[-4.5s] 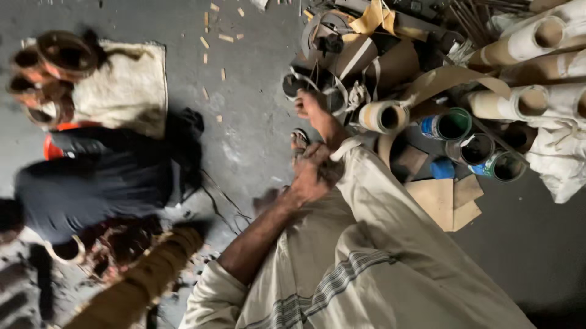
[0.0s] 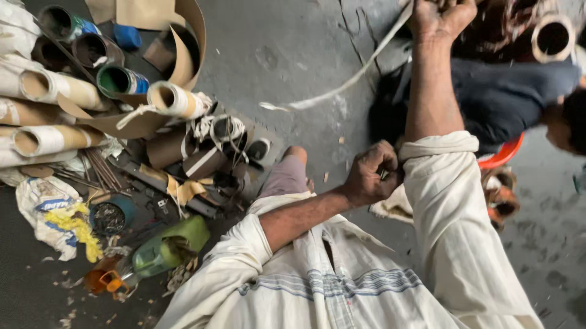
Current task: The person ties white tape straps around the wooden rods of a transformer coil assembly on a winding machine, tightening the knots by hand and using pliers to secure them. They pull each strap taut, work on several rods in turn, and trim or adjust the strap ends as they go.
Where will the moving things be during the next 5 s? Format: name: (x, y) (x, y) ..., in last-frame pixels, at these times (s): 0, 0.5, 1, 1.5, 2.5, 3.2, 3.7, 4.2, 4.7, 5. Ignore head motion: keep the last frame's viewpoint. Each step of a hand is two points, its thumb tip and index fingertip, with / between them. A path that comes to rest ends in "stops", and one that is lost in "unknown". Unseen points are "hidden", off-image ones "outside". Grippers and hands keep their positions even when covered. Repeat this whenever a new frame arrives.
left hand: (399, 170)/(393, 160) outside outside outside unknown

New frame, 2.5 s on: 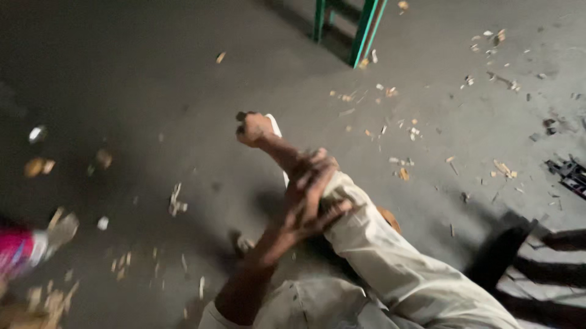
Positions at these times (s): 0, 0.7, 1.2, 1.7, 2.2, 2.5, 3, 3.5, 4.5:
white cloth tape strip: (277, 135) (277, 8) outside outside outside outside outside outside outside
left hand: (337, 193)/(325, 156) (299, 24)/(300, 24) outside outside outside outside outside outside outside
right hand: (240, 132)/(242, 128) outside outside outside outside outside outside outside outside

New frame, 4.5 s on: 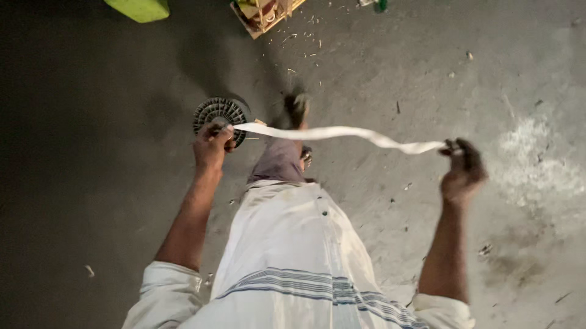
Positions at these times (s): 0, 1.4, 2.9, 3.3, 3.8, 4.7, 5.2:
white cloth tape strip: (339, 132) (386, 12) (357, 35) (342, 47) (353, 31) (356, 25) (349, 41)
left hand: (229, 129)/(227, 130) (351, 26)/(342, 20) (346, 19)/(349, 21) (329, 37)/(329, 35) (329, 47)/(325, 52) (341, 27)/(329, 19) (336, 25)/(332, 20)
right hand: (457, 152)/(457, 142) (366, 39)/(363, 39) (349, 22)/(352, 15) (336, 38)/(334, 37) (333, 53)/(330, 50) (327, 23)/(321, 27) (336, 17)/(329, 19)

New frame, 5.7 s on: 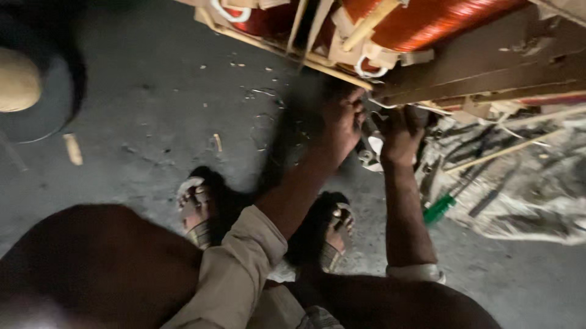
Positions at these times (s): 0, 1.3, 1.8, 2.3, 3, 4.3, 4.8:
white cloth tape strip: (371, 151) (391, 132) (382, 129) (380, 136) (377, 123) (362, 145) (391, 148)
left hand: (354, 95)/(359, 88) (371, 100)/(365, 97) (358, 118)/(363, 118) (357, 137)/(363, 97) (361, 131)/(366, 128) (375, 116)/(372, 116) (393, 105)/(386, 78)
right hand: (397, 112)/(390, 109) (380, 142)/(396, 125) (374, 140)/(387, 125) (365, 134)/(392, 110) (363, 147)/(377, 128) (374, 128)/(368, 124) (401, 124)/(398, 112)

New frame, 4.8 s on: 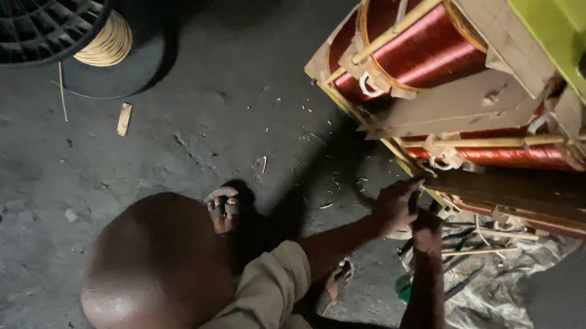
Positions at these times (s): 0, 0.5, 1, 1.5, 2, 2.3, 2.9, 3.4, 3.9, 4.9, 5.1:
white cloth tape strip: (401, 232) (400, 236) (397, 237) (395, 240) (399, 238) (394, 237) (400, 234) (406, 233) (390, 229) (383, 223) (367, 213)
left hand: (419, 198)/(422, 176) (428, 210)/(429, 180) (421, 208)/(423, 181) (423, 206)/(427, 185) (425, 205)/(428, 186) (424, 209)/(427, 186) (429, 204)/(430, 189) (431, 203)/(433, 194) (434, 212)/(429, 207) (392, 191)/(390, 189) (382, 190)/(372, 191)
right hand: (410, 213)/(410, 202) (432, 200)/(427, 189) (430, 192)/(423, 188) (429, 200)/(423, 194) (429, 200)/(424, 198) (429, 202)/(420, 194) (430, 196)/(425, 192) (433, 187)/(432, 186) (445, 188)/(451, 197) (412, 201)/(410, 200) (388, 210)/(394, 210)

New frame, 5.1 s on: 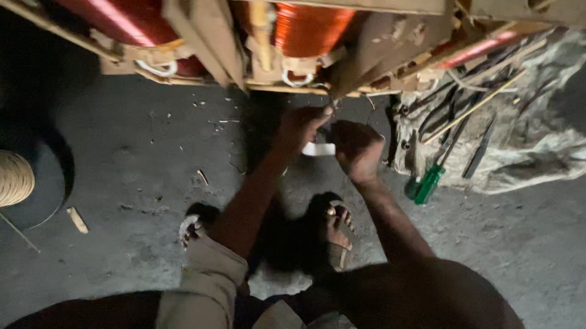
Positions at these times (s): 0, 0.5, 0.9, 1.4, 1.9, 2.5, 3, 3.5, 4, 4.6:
white cloth tape strip: (322, 148) (327, 149) (330, 147) (325, 148) (333, 133) (324, 141) (325, 135) (336, 140) (336, 133) (324, 119)
left hand: (328, 114)/(324, 120) (323, 120)/(322, 126) (322, 121)/(319, 125) (320, 126)/(310, 109) (319, 127)/(319, 109) (316, 128)/(312, 137) (317, 108)/(316, 111) (327, 115)/(332, 117) (323, 110)/(325, 110) (317, 119)/(321, 117)
right hand: (330, 135)/(334, 132) (330, 125)/(326, 119) (338, 111)/(336, 104) (332, 114)/(330, 106) (335, 128)/(332, 123) (341, 126)/(340, 133) (346, 128)/(341, 115) (324, 127)/(335, 114) (342, 127)/(337, 114) (332, 129)/(330, 121)

